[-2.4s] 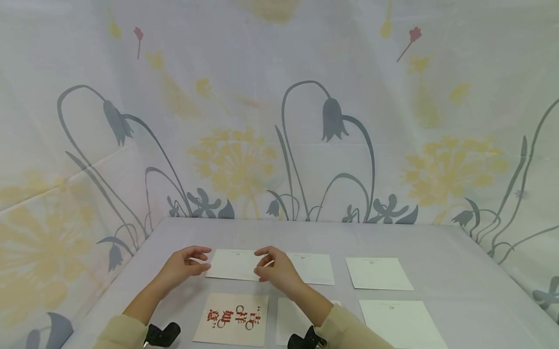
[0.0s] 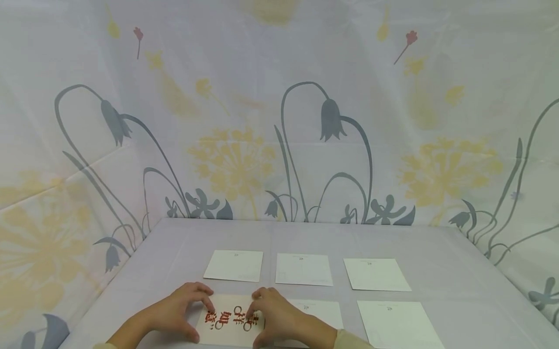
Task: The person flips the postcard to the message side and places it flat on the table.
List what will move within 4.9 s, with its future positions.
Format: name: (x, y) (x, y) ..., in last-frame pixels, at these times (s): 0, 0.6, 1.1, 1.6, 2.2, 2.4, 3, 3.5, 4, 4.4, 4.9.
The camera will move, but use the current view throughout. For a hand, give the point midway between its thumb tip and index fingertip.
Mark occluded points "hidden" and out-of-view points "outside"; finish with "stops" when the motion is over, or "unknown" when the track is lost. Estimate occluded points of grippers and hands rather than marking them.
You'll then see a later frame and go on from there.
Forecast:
postcard with red Chinese characters: (230, 319) (229, 316) (227, 305) (225, 294) (221, 287) (220, 287) (217, 290) (218, 294) (219, 295) (221, 298) (222, 306)
left hand: (209, 324) (213, 314) (208, 296) (201, 287) (195, 283) (195, 283) (192, 288) (193, 289) (196, 284) (197, 289) (199, 297)
right hand: (252, 333) (255, 316) (256, 293) (257, 294) (253, 292) (254, 292) (254, 291) (254, 293) (254, 288) (258, 287) (257, 297)

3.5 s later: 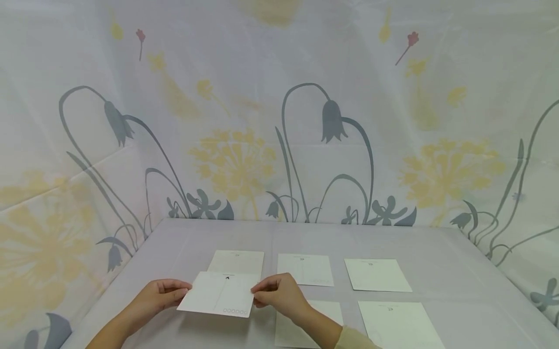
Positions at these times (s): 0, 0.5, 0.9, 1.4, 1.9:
postcard with red Chinese characters: (219, 294) (220, 294) (222, 298) (223, 306) hidden

